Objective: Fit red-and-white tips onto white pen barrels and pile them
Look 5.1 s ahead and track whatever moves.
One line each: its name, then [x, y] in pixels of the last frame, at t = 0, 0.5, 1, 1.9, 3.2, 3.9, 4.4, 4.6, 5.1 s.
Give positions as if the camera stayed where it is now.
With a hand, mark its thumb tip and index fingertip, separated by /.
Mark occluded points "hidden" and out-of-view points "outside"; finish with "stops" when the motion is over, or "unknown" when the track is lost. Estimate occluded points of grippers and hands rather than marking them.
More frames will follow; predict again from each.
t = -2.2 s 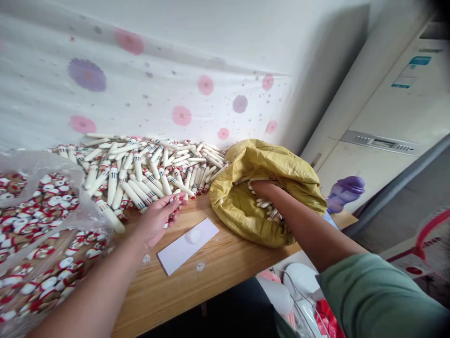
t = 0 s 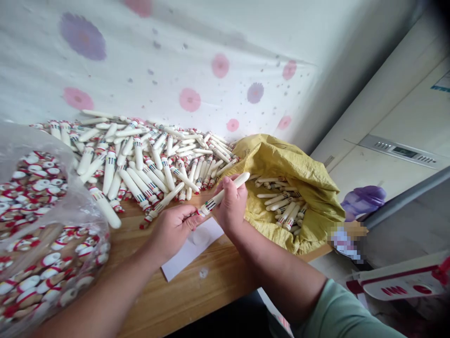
white pen barrel: hidden hidden hidden [215, 219] [210, 182] hidden hidden hidden hidden
white pen barrel: hidden hidden hidden hidden hidden hidden hidden [249, 192] [209, 221]
red-and-white pen tip: hidden hidden [184, 197] [191, 207] [189, 202] hidden hidden hidden hidden
left hand: [206, 215]/[195, 229] [180, 195]/[174, 192] [191, 200]/[189, 196] [197, 205]/[191, 217] [196, 205]/[188, 214] [177, 193]/[171, 196] [188, 195]/[182, 197] [187, 194]/[182, 201] [190, 199]/[190, 200]
right hand: [225, 179]/[226, 187] [209, 114]/[207, 113] [261, 193]/[262, 193] [214, 199]/[215, 208] [230, 152]/[229, 170] [267, 185]/[260, 185] [269, 196]/[265, 194] [258, 187]/[257, 181] [210, 202]/[214, 206]

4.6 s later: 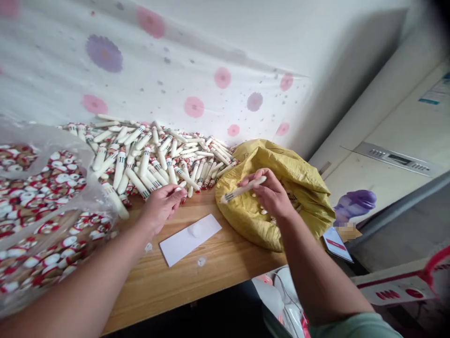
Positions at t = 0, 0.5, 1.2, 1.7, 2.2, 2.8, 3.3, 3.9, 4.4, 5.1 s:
white pen barrel: [244, 189] [207, 212] [224, 191] [219, 192] hidden hidden hidden hidden hidden hidden
white pen barrel: hidden hidden hidden hidden hidden hidden hidden [211, 209] [230, 192] [221, 187]
red-and-white pen tip: [181, 191] [185, 191] [197, 206] [195, 208] hidden hidden hidden hidden hidden hidden
red-and-white pen tip: hidden hidden hidden hidden hidden [173, 191] [184, 192] [190, 197] [196, 202] [190, 197]
left hand: [188, 189]/[184, 196] [191, 194]/[191, 195] [202, 208]/[195, 216] [198, 209]/[190, 222] [176, 188]/[174, 187] [175, 194]/[172, 187] [184, 193]/[180, 187] [195, 200]/[192, 199] [198, 204]/[194, 203] [194, 199]/[189, 200]
right hand: [251, 184]/[251, 179] [208, 195]/[212, 200] [251, 163]/[245, 180] [246, 161]/[241, 181] [195, 143]/[198, 153] [252, 177]/[247, 179] [266, 200]/[264, 196] [203, 215]/[211, 215] [222, 186]/[228, 191] [208, 185]/[213, 190]

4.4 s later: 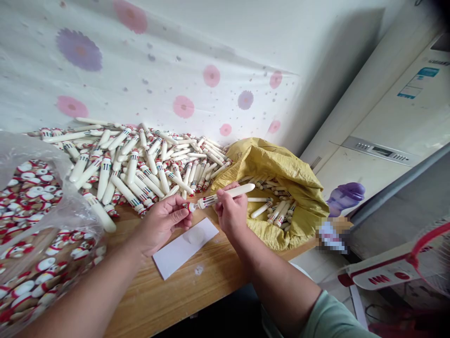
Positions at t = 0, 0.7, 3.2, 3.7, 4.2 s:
white pen barrel: [226, 194] [216, 191] hidden hidden hidden
white pen barrel: [261, 209] [261, 209] [261, 209] [260, 209] [209, 209]
right hand: [217, 189]/[224, 194] [202, 189]/[207, 194] [358, 244]/[361, 242] [261, 210]/[256, 212] [210, 187]/[213, 197]

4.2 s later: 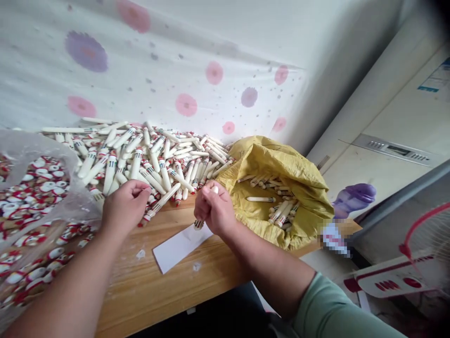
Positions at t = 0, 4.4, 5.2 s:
white pen barrel: [206, 207] [215, 206] [217, 205]
handful of red-and-white pen tips: hidden [90, 188] [157, 206]
right hand: [206, 186]/[211, 196] [229, 179]/[230, 193] [231, 177]/[232, 190]

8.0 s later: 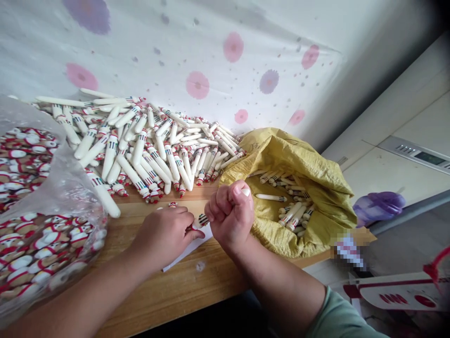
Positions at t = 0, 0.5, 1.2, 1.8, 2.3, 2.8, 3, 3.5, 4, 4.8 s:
white pen barrel: [219, 208] [217, 196] hidden hidden hidden hidden hidden hidden hidden hidden
white pen barrel: [271, 197] [271, 197] [271, 196] [271, 196] [219, 213] [223, 202] [226, 190] [221, 190] [203, 189] hidden
red-and-white pen tip: [193, 225] [187, 211] hidden hidden hidden hidden hidden hidden hidden hidden
red-and-white pen tip: hidden hidden hidden [159, 178] [170, 187] [184, 202] [188, 207] [189, 206] [180, 206] hidden
left hand: [200, 231]/[186, 233] [188, 213]/[177, 226] [148, 183]/[137, 176] [162, 180]/[164, 173] [173, 192]/[168, 184] [185, 206]/[175, 206] [188, 209]/[178, 210] [189, 209]/[188, 204] [186, 208]/[182, 207] [157, 174]/[151, 180]
right hand: [235, 185]/[235, 202] [248, 172]/[245, 185] [177, 89]/[184, 88] [275, 200]/[268, 196] [231, 184]/[233, 196] [245, 167]/[243, 187] [263, 156]/[254, 180] [257, 156]/[247, 181] [231, 153]/[229, 176] [260, 169]/[256, 172]

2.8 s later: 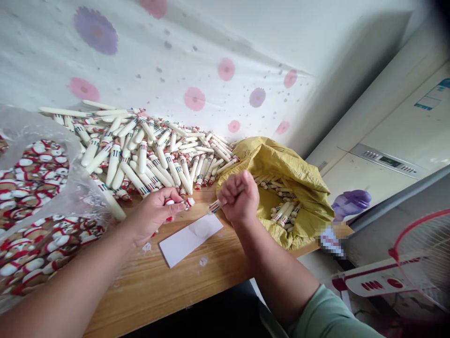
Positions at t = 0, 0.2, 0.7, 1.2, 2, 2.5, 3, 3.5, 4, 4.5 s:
white pen barrel: [225, 199] [226, 190] [223, 190] [209, 190] hidden hidden hidden hidden hidden hidden
white pen barrel: hidden hidden hidden hidden hidden hidden hidden [238, 199] [209, 217] [217, 198]
red-and-white pen tip: hidden hidden hidden hidden hidden [165, 185] [174, 191] [183, 196] [182, 198] [185, 200]
left hand: [190, 206]/[180, 207] [193, 208]/[183, 210] [194, 208]/[192, 204] [192, 207]/[188, 206] [165, 178]/[158, 184] [170, 181]/[173, 177] [179, 191]/[172, 193] [186, 198]/[179, 202] [189, 202]/[183, 201] [188, 201]/[181, 206]
right hand: [241, 170]/[240, 187] [255, 161]/[249, 181] [250, 161]/[243, 182] [230, 159]/[229, 178] [253, 173]/[249, 176] unknown

